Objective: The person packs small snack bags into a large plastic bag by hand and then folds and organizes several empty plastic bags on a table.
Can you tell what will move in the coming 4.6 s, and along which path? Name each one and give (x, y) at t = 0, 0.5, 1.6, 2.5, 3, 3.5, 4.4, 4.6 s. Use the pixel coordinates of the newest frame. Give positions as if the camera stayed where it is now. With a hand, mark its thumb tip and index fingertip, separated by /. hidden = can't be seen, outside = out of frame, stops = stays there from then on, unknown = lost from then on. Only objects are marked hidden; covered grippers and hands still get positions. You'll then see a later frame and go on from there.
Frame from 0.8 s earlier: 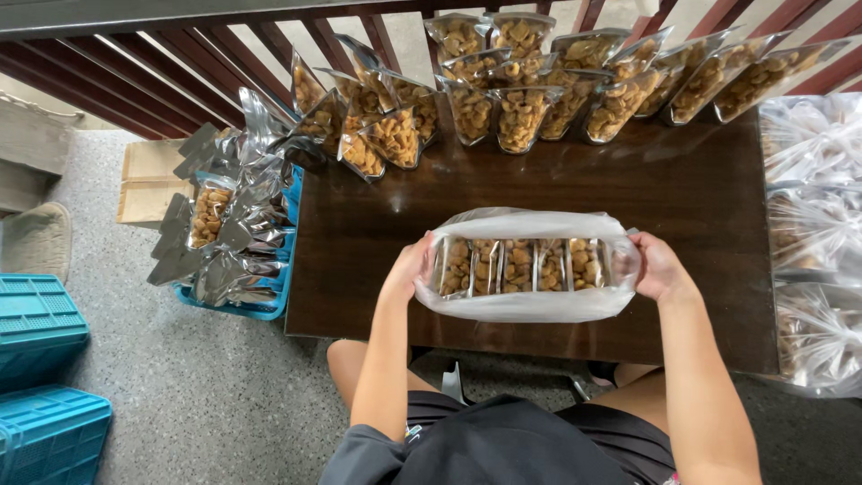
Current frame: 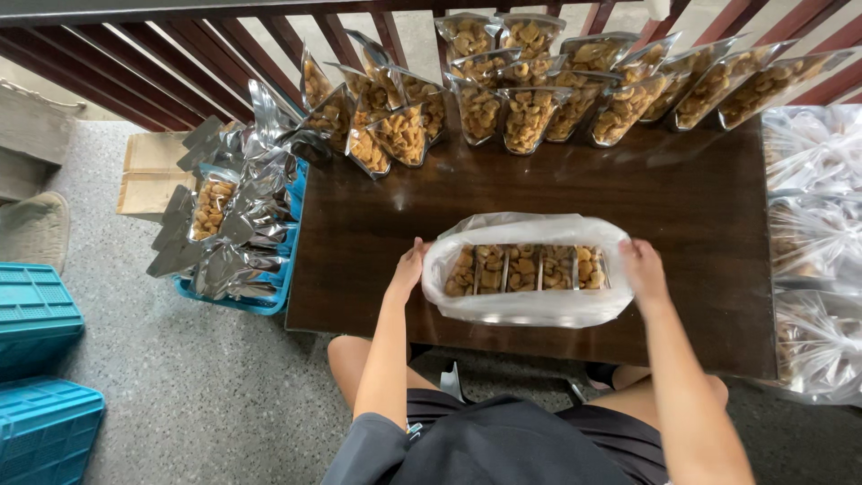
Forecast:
large white plastic bag holding snack packs: (528, 269) (535, 271) (529, 278) (524, 281) (530, 276) (528, 281) (532, 289) (532, 291)
left hand: (420, 239)/(432, 247) (428, 261)/(428, 252) (449, 308)/(454, 323) (565, 321)/(604, 303) (572, 307)/(598, 288) (447, 279)/(438, 273) (432, 257)/(435, 272) (422, 256)/(422, 274)
right hand: (631, 242)/(626, 247) (474, 299)/(470, 266) (470, 301)/(465, 263) (617, 299)/(608, 290) (649, 287)/(640, 284) (603, 275)/(616, 277) (636, 253)/(626, 262) (638, 251)/(638, 266)

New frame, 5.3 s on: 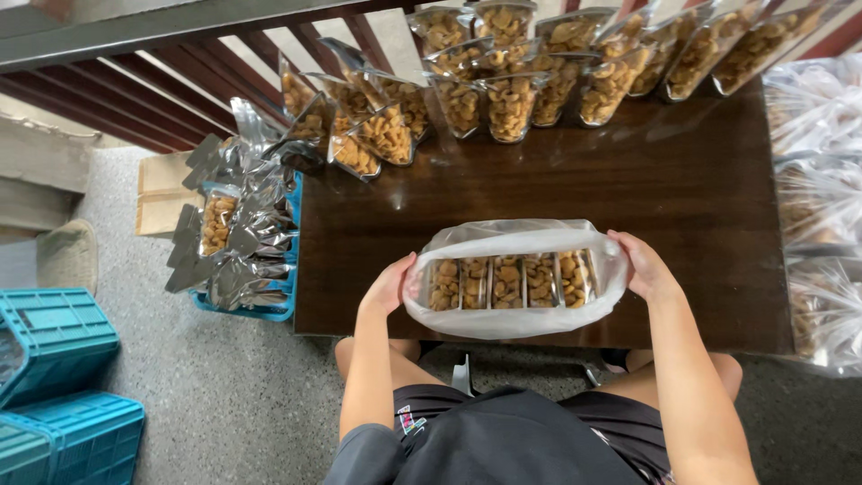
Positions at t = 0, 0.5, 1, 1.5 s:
large white plastic bag holding snack packs: (515, 279) (511, 281) (507, 278) (492, 272)
small clear and silver snack pouch: (353, 152) (353, 152) (353, 152) (324, 196)
left hand: (413, 254)/(418, 267) (432, 255)/(428, 246) (341, 156)/(306, 149) (323, 227)/(324, 227)
right hand: (611, 232)/(601, 243) (596, 235)/(603, 232) (588, 222)/(595, 221) (430, 280)/(426, 283)

